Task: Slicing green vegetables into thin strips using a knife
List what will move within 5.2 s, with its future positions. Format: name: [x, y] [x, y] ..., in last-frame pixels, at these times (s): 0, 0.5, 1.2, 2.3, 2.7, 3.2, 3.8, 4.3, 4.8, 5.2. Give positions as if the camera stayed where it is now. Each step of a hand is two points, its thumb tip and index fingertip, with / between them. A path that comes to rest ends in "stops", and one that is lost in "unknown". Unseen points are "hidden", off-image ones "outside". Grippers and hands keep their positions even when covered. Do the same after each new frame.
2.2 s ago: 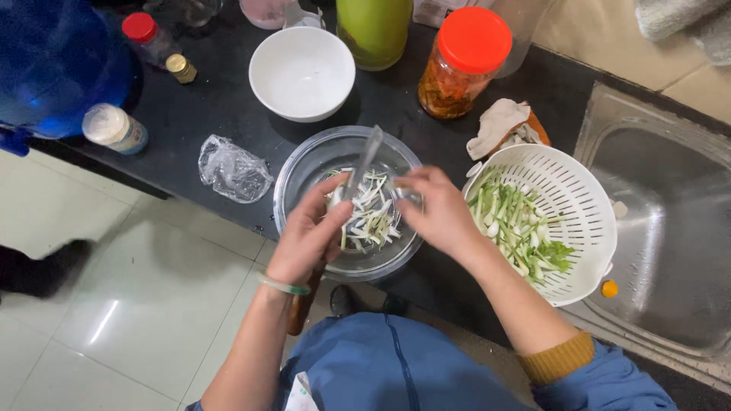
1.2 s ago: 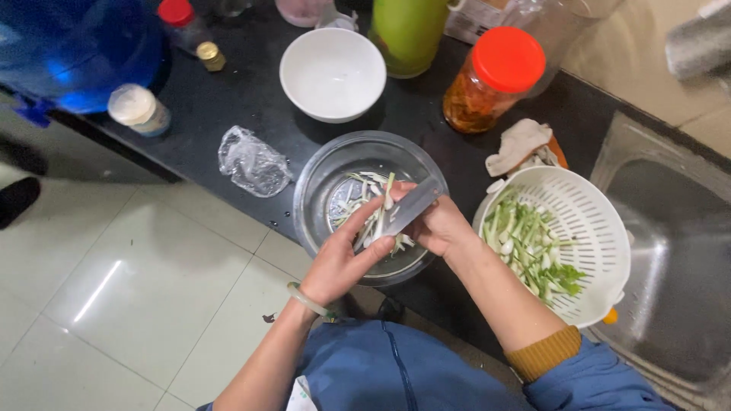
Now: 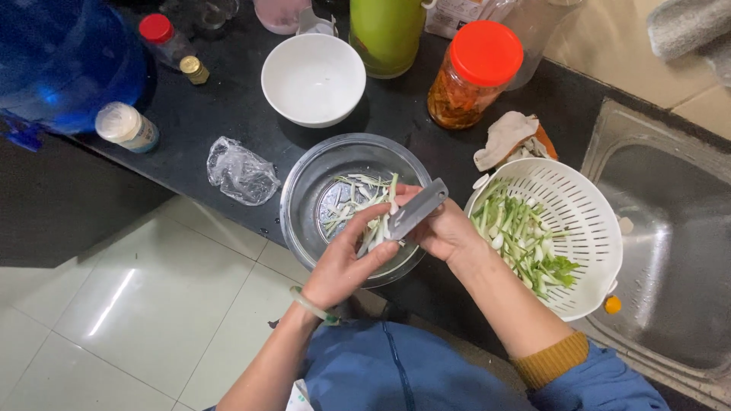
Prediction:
knife with wooden handle: [391, 232] [371, 210] [387, 229] [390, 232] [395, 228] [359, 219] [441, 242] [422, 239] [435, 234] [481, 241]
pale spring onion piece: [394, 200] [390, 227] [388, 207] [391, 214] hidden hidden hidden hidden hidden hidden
short spring onion bulb: hidden hidden hidden hidden hidden hidden [501, 227] [435, 220] hidden hidden
left hand: [395, 250]/[391, 207] [374, 226]/[371, 194] [386, 241]/[383, 215] [390, 244]/[387, 217] [394, 243]/[388, 225] [363, 224]/[354, 197] [431, 251]/[429, 212] [424, 256]/[427, 215] [435, 244]/[438, 210] [486, 254]/[490, 223]
right hand: [403, 198]/[394, 189] [400, 212]/[390, 207] [403, 201]/[395, 197] [407, 207]/[397, 202] [396, 227]/[391, 212] [541, 233]/[544, 234] [518, 228]/[511, 218] [450, 225]/[443, 211] [473, 217]/[458, 212] [505, 235]/[494, 226]

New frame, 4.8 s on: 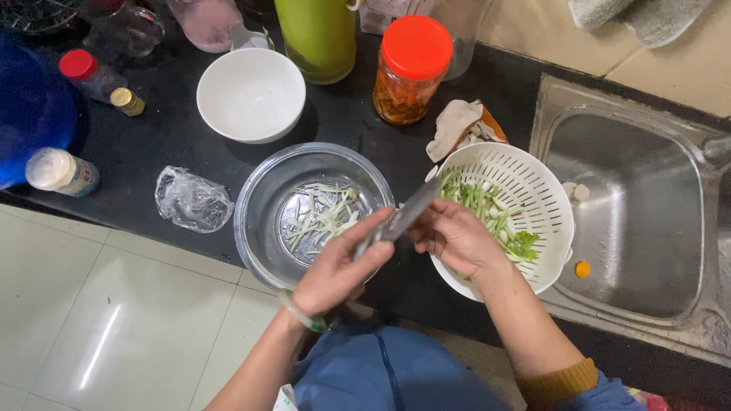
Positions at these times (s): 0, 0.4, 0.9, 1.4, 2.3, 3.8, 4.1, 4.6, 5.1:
knife with wooden handle: [384, 235] [428, 235] [570, 256] [627, 274] [364, 225] [339, 232] stops
short spring onion bulb: hidden hidden hidden hidden [380, 207] [351, 198] [351, 195] [353, 203] [348, 218]
left hand: [382, 247]/[385, 210] [431, 248]/[437, 216] [577, 265]/[574, 244] [644, 292]/[654, 252] [371, 242]/[367, 197] [346, 245]/[341, 206] [347, 245]/[339, 202] [345, 244]/[340, 204] [344, 242]/[339, 212]
right hand: [423, 211]/[409, 208] [456, 224]/[446, 216] [558, 272]/[549, 262] [634, 298]/[627, 281] [397, 199]/[384, 188] [364, 202]/[355, 193] [364, 205]/[354, 188] [363, 210]/[353, 193] [362, 214]/[351, 208]

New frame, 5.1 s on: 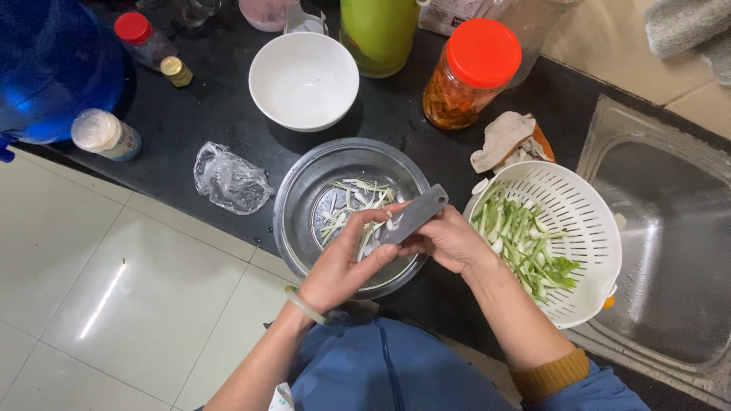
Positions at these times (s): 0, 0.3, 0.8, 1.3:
left hand: [394, 248]/[388, 215] [389, 245]/[380, 213] [397, 252]/[386, 222] [390, 262]/[378, 223]

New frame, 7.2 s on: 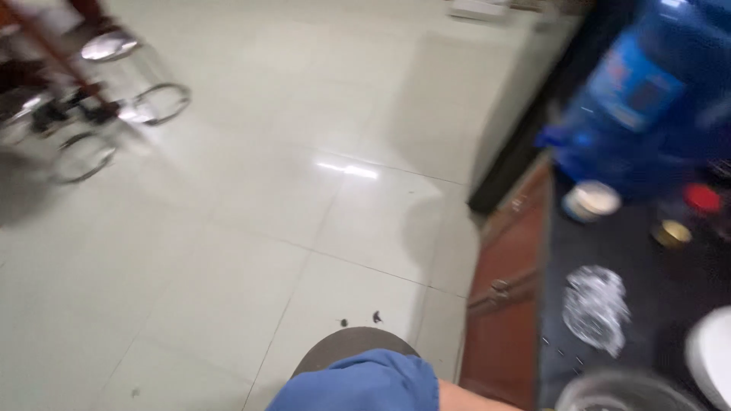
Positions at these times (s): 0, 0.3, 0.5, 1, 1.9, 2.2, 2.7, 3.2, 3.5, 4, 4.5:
knife with wooden handle: hidden hidden [549, 406] outside outside outside outside outside outside outside outside

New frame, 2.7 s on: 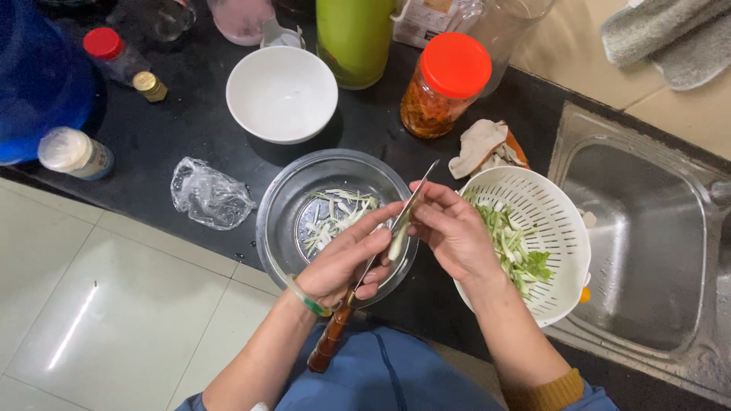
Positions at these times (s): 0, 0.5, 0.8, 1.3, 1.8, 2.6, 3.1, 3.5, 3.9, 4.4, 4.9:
knife with wooden handle: [377, 253] [380, 255] [376, 259] [372, 262] [362, 251] [377, 242] [360, 242] [362, 244] [377, 264] [387, 253] [388, 254]
spring onion with long green stem: [399, 237] [410, 239] [409, 244] [410, 245] [413, 220] [414, 201] [410, 199] [414, 207] [416, 241] [412, 203] [400, 219]
left hand: [384, 232]/[405, 206] [382, 238]/[405, 209] [379, 239]/[400, 215] [373, 248]/[397, 223] [362, 239]/[385, 214] [377, 212]/[396, 195] [357, 214]/[379, 194] [363, 211]/[382, 193] [393, 246]/[407, 226] [398, 269]/[396, 225] [400, 271]/[396, 235]
right hand: [423, 207]/[416, 189] [421, 214]/[408, 204] [416, 231]/[405, 230] [423, 228]/[409, 231] [449, 215]/[438, 217] [424, 214]/[429, 196] [501, 204]/[494, 202] [652, 236]/[652, 230] [426, 256]/[417, 245] [417, 220]/[405, 215] [414, 227]/[403, 226]

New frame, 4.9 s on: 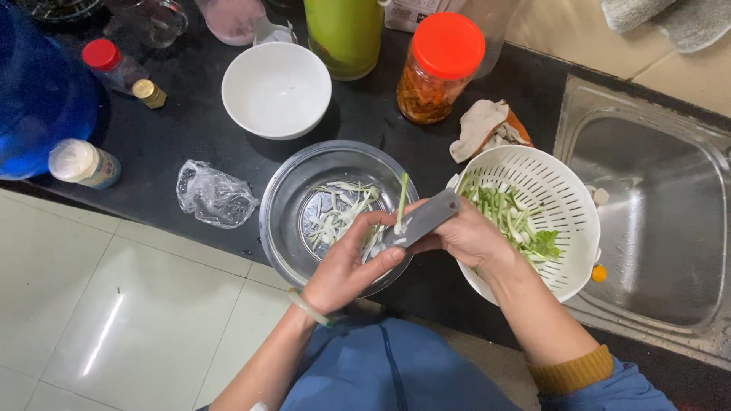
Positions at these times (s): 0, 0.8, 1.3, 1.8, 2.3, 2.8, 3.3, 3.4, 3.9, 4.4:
knife with wooden handle: [388, 240] [367, 226] [376, 228] [386, 245] [393, 244] [332, 211] [392, 235] [392, 237] [367, 226] [387, 244]
spring onion with long green stem: [401, 205] [393, 229] [397, 197] [399, 200] [399, 212] [417, 217] [410, 193] [409, 194] [404, 235] [401, 207]
left hand: [401, 255]/[396, 220] [387, 232]/[377, 197] [380, 238]/[370, 198] [397, 262]/[388, 220] [401, 259]/[389, 232] [349, 217]/[336, 199] [401, 255]/[397, 211] [400, 254]/[396, 209] [375, 243]/[369, 216] [392, 262]/[392, 221]
right hand: [416, 212]/[405, 212] [412, 232]/[396, 232] [401, 219]/[393, 219] [407, 212]/[400, 209] [409, 219]/[404, 222] [416, 228]/[412, 231] [412, 204]/[409, 204] [414, 204]/[411, 206] [410, 232]/[404, 230] [408, 210]/[408, 206]

